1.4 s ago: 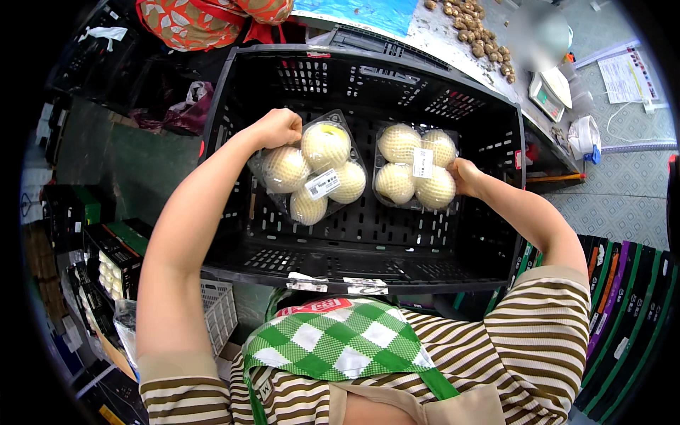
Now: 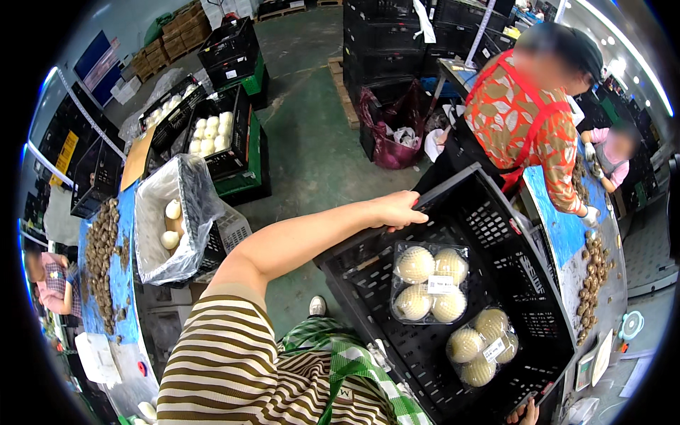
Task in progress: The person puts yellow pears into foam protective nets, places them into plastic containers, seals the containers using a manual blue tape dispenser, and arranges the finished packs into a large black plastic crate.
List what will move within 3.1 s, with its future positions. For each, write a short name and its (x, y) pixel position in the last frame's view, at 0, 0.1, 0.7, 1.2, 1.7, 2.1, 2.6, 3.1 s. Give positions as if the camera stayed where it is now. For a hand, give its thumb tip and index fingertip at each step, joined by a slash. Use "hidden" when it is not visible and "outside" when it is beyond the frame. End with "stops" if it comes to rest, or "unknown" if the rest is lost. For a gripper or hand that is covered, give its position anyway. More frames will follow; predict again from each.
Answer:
large black plastic crate: (452, 303) (416, 286) (275, 175) (263, 84) (259, 40) (254, 20) (234, 15) (225, 23)
clear pack of four netted pears: (430, 284) (393, 267) (254, 179) (236, 99) (243, 53) (241, 28) (222, 20) (219, 23)
clear pack of four netted pears: (481, 347) (454, 329) (325, 173) (289, 74) (280, 33) (271, 13) (241, 7) (225, 17)
left hand: (424, 219)/(417, 214) (379, 202)/(374, 198) (208, 160)/(208, 161) (191, 115)/(190, 117) (213, 58)/(211, 61) (215, 33)/(213, 37) (196, 30)/(195, 33) (197, 36)/(197, 39)
right hand: (531, 398)/(529, 401) (523, 383)/(518, 390) (457, 192)/(451, 193) (368, 62)/(365, 66) (340, 20)/(339, 24) (312, 1)/(312, 4) outside (228, 10)/(230, 10)

